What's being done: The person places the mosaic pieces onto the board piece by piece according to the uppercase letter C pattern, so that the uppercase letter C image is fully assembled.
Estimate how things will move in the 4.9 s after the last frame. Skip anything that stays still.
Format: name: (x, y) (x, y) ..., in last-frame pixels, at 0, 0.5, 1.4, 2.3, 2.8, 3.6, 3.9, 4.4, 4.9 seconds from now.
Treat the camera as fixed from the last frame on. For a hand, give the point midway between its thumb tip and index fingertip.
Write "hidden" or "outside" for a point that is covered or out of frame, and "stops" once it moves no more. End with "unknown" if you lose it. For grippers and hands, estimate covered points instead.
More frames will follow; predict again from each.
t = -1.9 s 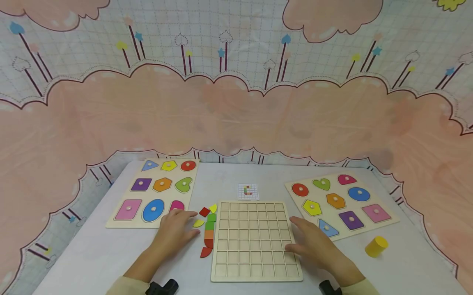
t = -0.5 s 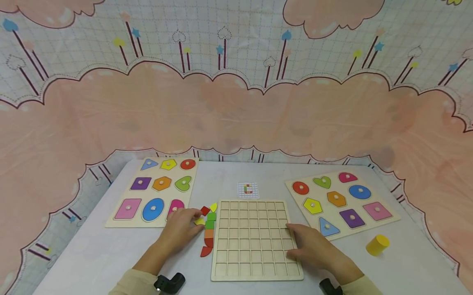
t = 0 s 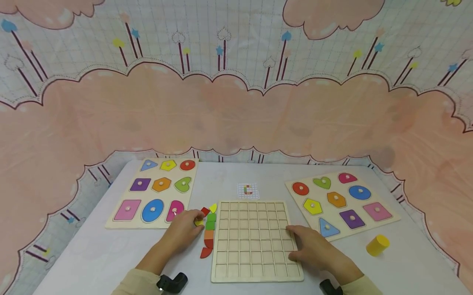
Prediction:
yellow quarter-circle tile: (199, 223) (199, 224) (199, 223) (220, 218) (233, 215) (242, 215) stops
left hand: (200, 223) (198, 224) (198, 223) (218, 218) (231, 215) (240, 213) stops

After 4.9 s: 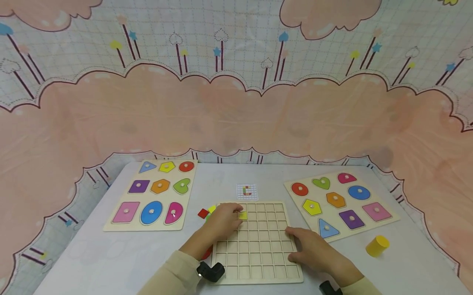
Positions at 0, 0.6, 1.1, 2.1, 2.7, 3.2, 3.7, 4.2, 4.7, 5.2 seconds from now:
red square tile: (203, 213) (203, 213) (203, 213) (203, 213) (203, 213) (210, 211) (227, 214) (242, 216) (249, 215) (251, 216)
left hand: (238, 216) (210, 216) (199, 215) (201, 214) (200, 213) (207, 211) (224, 214) (239, 214) (246, 214) (248, 215)

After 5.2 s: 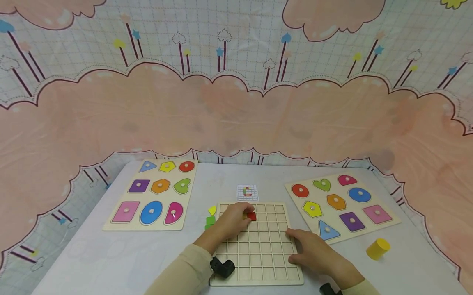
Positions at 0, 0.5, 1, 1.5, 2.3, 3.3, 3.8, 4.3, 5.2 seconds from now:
left hand: (248, 216) (249, 216) (250, 215) (242, 212) (217, 206) (213, 208) stops

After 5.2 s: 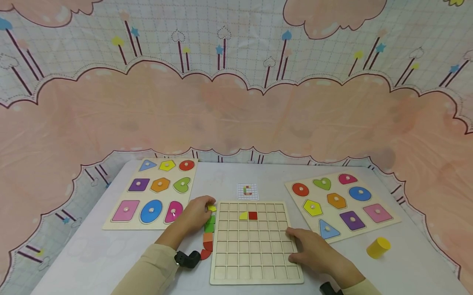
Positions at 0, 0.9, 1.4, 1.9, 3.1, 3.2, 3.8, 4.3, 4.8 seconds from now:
yellow quarter-circle tile: (212, 208) (212, 206) (220, 207) (230, 210) (255, 212) (257, 213) (261, 215) stops
left hand: (210, 207) (210, 205) (218, 206) (228, 209) (252, 211) (253, 211) (258, 213) stops

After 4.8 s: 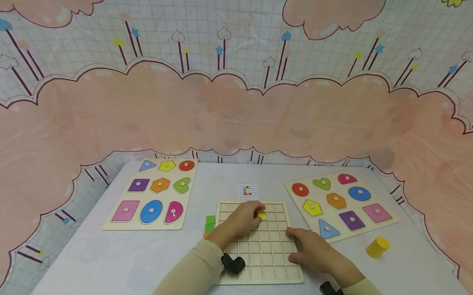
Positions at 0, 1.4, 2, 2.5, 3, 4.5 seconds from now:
left hand: (258, 214) (244, 209) (218, 213) (206, 217) stops

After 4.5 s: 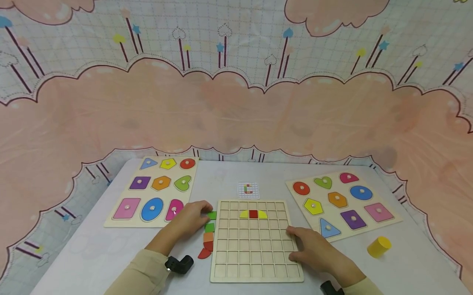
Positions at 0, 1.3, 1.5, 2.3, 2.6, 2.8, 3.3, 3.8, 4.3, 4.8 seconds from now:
green square tile: (211, 216) (233, 221) (236, 222) (242, 223) stops
left hand: (208, 215) (229, 219) (231, 220) (237, 222) (238, 221) (238, 221) (239, 222) (239, 222) (236, 219) (223, 218)

